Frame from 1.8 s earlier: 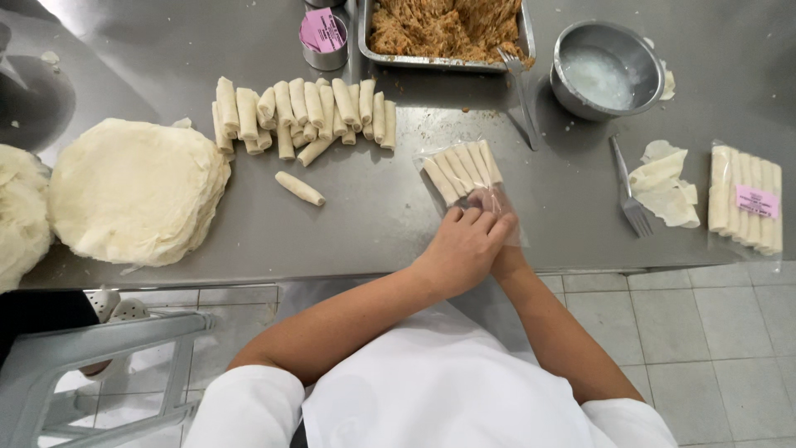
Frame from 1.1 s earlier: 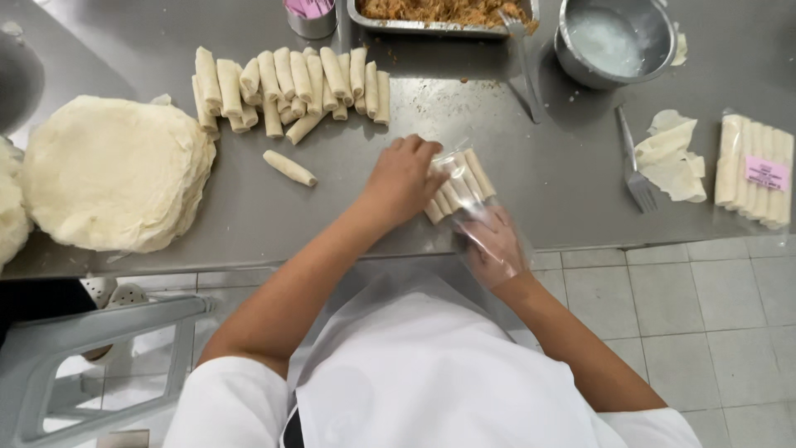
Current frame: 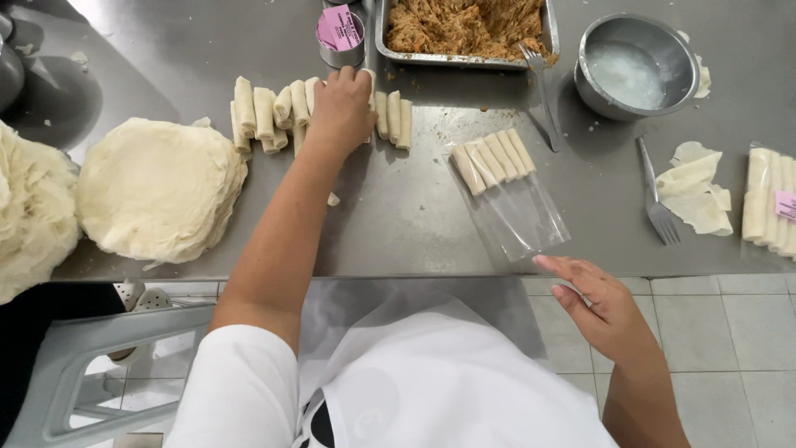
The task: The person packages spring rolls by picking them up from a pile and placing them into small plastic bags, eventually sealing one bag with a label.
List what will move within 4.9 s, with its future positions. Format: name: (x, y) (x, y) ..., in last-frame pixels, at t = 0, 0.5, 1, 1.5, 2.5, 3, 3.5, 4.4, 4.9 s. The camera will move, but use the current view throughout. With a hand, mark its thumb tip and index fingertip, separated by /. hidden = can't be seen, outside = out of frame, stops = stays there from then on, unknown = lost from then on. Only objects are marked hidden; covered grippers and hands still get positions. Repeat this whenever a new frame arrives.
uncooked spring roll: (331, 198) (331, 198) (331, 198) (331, 198) (331, 198) (382, 225) (405, 231) (478, 277) (567, 265)
uncooked spring roll: (367, 85) (408, 211) (451, 229) (438, 202) (400, 222) (410, 200) (412, 201) (476, 259) (577, 252)
uncooked spring roll: hidden hidden (361, 86) (396, 237) (392, 231) (407, 213) (406, 212) (478, 268) (569, 258)
left hand: (367, 112)/(362, 94) (386, 192)/(392, 189) (373, 110)/(366, 105) (374, 227)/(385, 217) (378, 229)/(378, 206) (372, 235)/(375, 223) (390, 230)/(393, 224) (457, 281)/(467, 236) (511, 257)/(515, 262)
right hand: (558, 289)/(539, 260) (437, 241)/(440, 199) (462, 248)/(448, 237) (442, 220)/(442, 202) (404, 241)/(406, 218) (423, 207)/(419, 192) (418, 223)/(418, 194) (481, 289)/(490, 240) (562, 271)/(607, 241)

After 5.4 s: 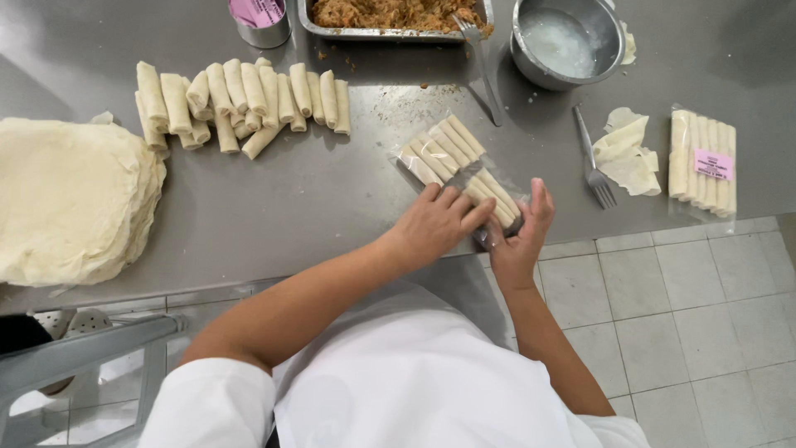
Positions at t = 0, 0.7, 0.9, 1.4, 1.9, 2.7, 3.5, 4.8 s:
clear plastic bag of spring rolls: (460, 174) (461, 174) (463, 182) (464, 181) (475, 187) (460, 182) stops
uncooked spring roll: hidden hidden hidden hidden hidden hidden (319, 85) (375, 202)
left hand: (458, 225)/(488, 203) (447, 228)/(473, 206) (445, 232)/(458, 209) (520, 223)/(536, 195) (533, 166)/(530, 117) (512, 176)/(501, 145) (308, 99)/(310, 89) (328, 224)/(339, 220)
right hand: (485, 213)/(538, 182) (483, 195)/(520, 164) (496, 240)/(527, 207) (527, 217)/(524, 222) (509, 251)/(509, 239) (492, 234)/(484, 215) (491, 226)/(480, 217) (386, 216)/(381, 196)

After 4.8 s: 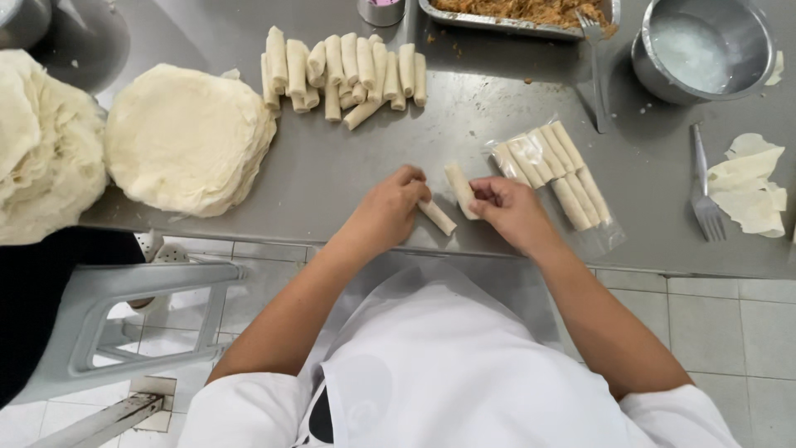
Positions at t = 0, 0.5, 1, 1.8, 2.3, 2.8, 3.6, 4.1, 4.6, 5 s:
uncooked spring roll: (461, 190) (457, 193) (436, 203) (433, 186) (440, 191) (440, 191) (483, 248) (624, 286) (597, 255) (559, 221)
uncooked spring roll: (437, 215) (440, 224) (438, 225) (426, 196) (434, 202) (434, 202) (479, 259) (616, 290) (593, 262) (548, 225)
uncooked spring roll: hidden hidden hidden (351, 48) (450, 172) (446, 179) (479, 238) (634, 281) (604, 251) (570, 216)
left hand: (414, 202)/(425, 201) (426, 226)/(434, 207) (419, 217)/(418, 206) (374, 93)/(370, 66) (426, 169)/(437, 158) (422, 166)/(434, 164) (467, 265)/(476, 231) (584, 260)/(609, 233) (572, 259)/(591, 248) (580, 257)/(604, 245)
right hand: (470, 206)/(469, 185) (470, 207)/(464, 182) (444, 224)/(444, 204) (438, 203)/(441, 185) (470, 183)/(469, 170) (468, 192)/(459, 182) (478, 271)/(483, 231) (616, 296)/(645, 279) (582, 267)/(609, 243) (565, 248)/(650, 222)

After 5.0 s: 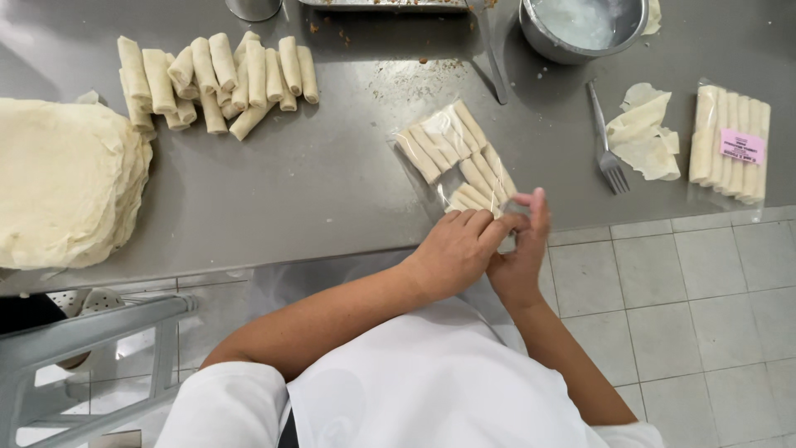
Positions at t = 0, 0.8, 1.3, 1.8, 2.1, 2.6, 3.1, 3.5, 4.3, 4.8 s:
clear plastic bag of spring rolls: (458, 168) (438, 179) (440, 181) (443, 182) (443, 179) (444, 181) (442, 184) (455, 178) (468, 180) (467, 181)
metal fork: (604, 143) (604, 143) (604, 143) (604, 143) (604, 143) (604, 143) (602, 142) (604, 220) (494, 228) (508, 203)
uncooked spring roll: (475, 180) (441, 206) (448, 209) (451, 209) (455, 205) (455, 207) (454, 208) (473, 199) (492, 195) (490, 197)
uncooked spring roll: (500, 171) hidden hidden (475, 209) (478, 202) (479, 207) (479, 208) (496, 193) (511, 182) (511, 183)
uncooked spring roll: (488, 177) hidden hidden (463, 210) (466, 203) (467, 207) (466, 209) (485, 196) (502, 189) (500, 190)
uncooked spring roll: (468, 203) (416, 211) (423, 211) (426, 208) (427, 204) (428, 198) (429, 205) (448, 199) (475, 213) (472, 211)
uncooked spring roll: (458, 209) (404, 212) (411, 210) (412, 199) (413, 196) (415, 191) (415, 202) (435, 204) (468, 223) (465, 220)
uncooked spring roll: (476, 197) (428, 212) (434, 211) (437, 209) (441, 197) (442, 200) (442, 207) (461, 199) (483, 204) (481, 204)
left hand: (490, 236)/(508, 222) (418, 259)/(423, 253) (414, 257)/(402, 255) (432, 271)/(432, 218) (432, 235)/(446, 204) (437, 235)/(446, 210) (411, 247)/(435, 232) (473, 244)/(499, 244) (457, 225)/(462, 180) (452, 225)/(450, 175)
right hand: (479, 228)/(547, 191) (408, 246)/(440, 195) (417, 239)/(459, 185) (442, 274)/(457, 272) (452, 233)/(451, 226) (468, 247)/(483, 224) (599, 182)/(617, 159) (613, 258)/(618, 236) (517, 259)/(508, 248) (531, 242)/(523, 231)

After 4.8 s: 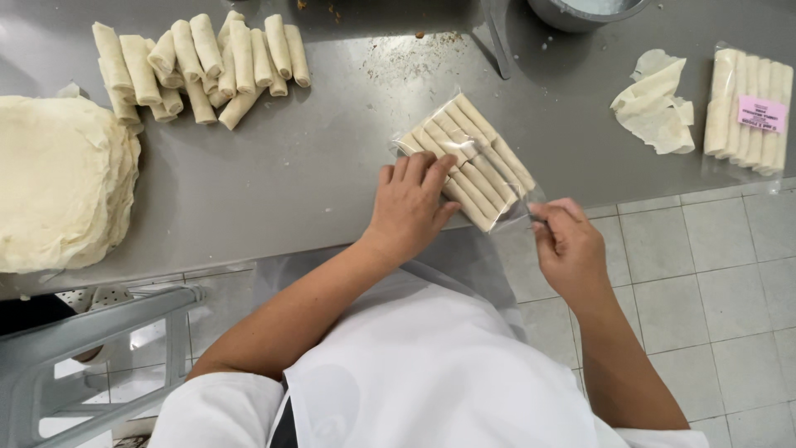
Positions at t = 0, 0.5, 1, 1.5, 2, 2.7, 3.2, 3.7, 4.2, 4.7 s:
clear plastic bag of spring rolls: (469, 164) (467, 166) (419, 154) (421, 155) (418, 164) (418, 164) (420, 156) (431, 159) (430, 166) (434, 166)
metal fork: (512, 185) (523, 208) (573, 165) (524, 95) stops
pink paper label: hidden hidden hidden hidden outside outside (456, 250) (470, 223) (426, 157) (432, 160)
uncooked spring roll: (494, 180) (490, 182) (429, 177) (431, 179) (432, 183) (432, 183) (434, 174) (451, 182) hidden hidden
uncooked spring roll: (515, 164) (510, 168) (454, 175) (455, 177) (458, 178) (458, 178) (460, 178) (474, 173) hidden hidden
uncooked spring roll: (504, 173) (499, 176) (442, 176) (443, 178) (445, 180) (445, 180) (448, 175) (463, 177) hidden hidden
uncooked spring roll: (475, 195) (472, 197) (402, 179) (404, 181) (408, 190) (408, 190) (406, 176) (427, 188) hidden hidden
uncooked spring roll: (468, 205) (463, 208) (390, 181) (390, 181) (394, 194) (394, 194) (392, 177) (412, 192) hidden hidden
uncooked spring roll: (484, 188) (480, 189) (416, 178) (417, 181) (420, 187) (420, 187) (420, 174) (438, 186) hidden hidden
left hand: (455, 211)/(451, 159) (382, 149)/(381, 144) (343, 101)/(353, 91) (403, 236)/(401, 217) (276, 69)/(286, 31) outside (442, 260)/(454, 197) (463, 243)/(457, 242) (442, 204)/(448, 186) (450, 269)/(456, 268)
right hand: (537, 226)/(529, 215) (548, 246)/(542, 235) (591, 195)/(587, 182) (455, 265)/(449, 255) (467, 258)/(446, 260) (559, 218)/(540, 208) (472, 235)/(470, 237) (477, 225)/(476, 232) (508, 186)/(457, 165) (480, 228)/(460, 242)

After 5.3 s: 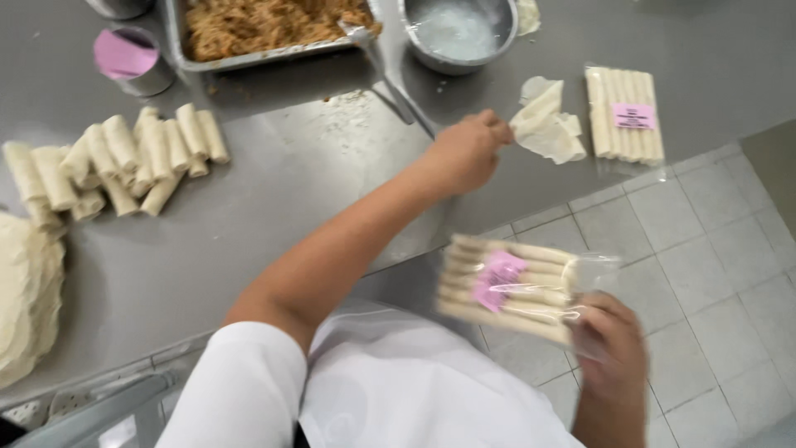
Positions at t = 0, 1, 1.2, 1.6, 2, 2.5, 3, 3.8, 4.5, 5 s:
clear plastic bag of spring rolls: (516, 289) (555, 143) stops
pink paper label: (499, 280) (558, 135) stops
torn wrapper scrap: (546, 121) (465, 116) stops
uncooked spring roll: hidden hidden hidden (208, 139) (208, 127) (299, 246) (338, 207) (299, 258) (300, 228) (302, 232)
uncooked spring roll: hidden hidden hidden hidden hidden hidden (198, 138) (293, 271) (296, 240) (297, 245)
uncooked spring roll: hidden hidden hidden hidden hidden hidden hidden hidden (107, 134) (299, 269)
left hand: (483, 156)/(510, 143) (425, 206)/(435, 193) (357, 217)/(366, 201) (180, 180)/(158, 163) (233, 165)/(215, 140) (269, 228)/(272, 209) (182, 165)/(176, 145) (280, 276)/(272, 254) (129, 163)/(130, 150) (274, 276)/(282, 265)
right hand: (572, 322)/(568, 316) (570, 201)/(558, 197) (582, 226)/(579, 227) (569, 194)/(567, 190) (353, 222)/(342, 224) (302, 246)/(293, 238) (346, 225)/(340, 209) (302, 287)/(301, 258) (310, 243)/(304, 226) (313, 224)/(306, 218)

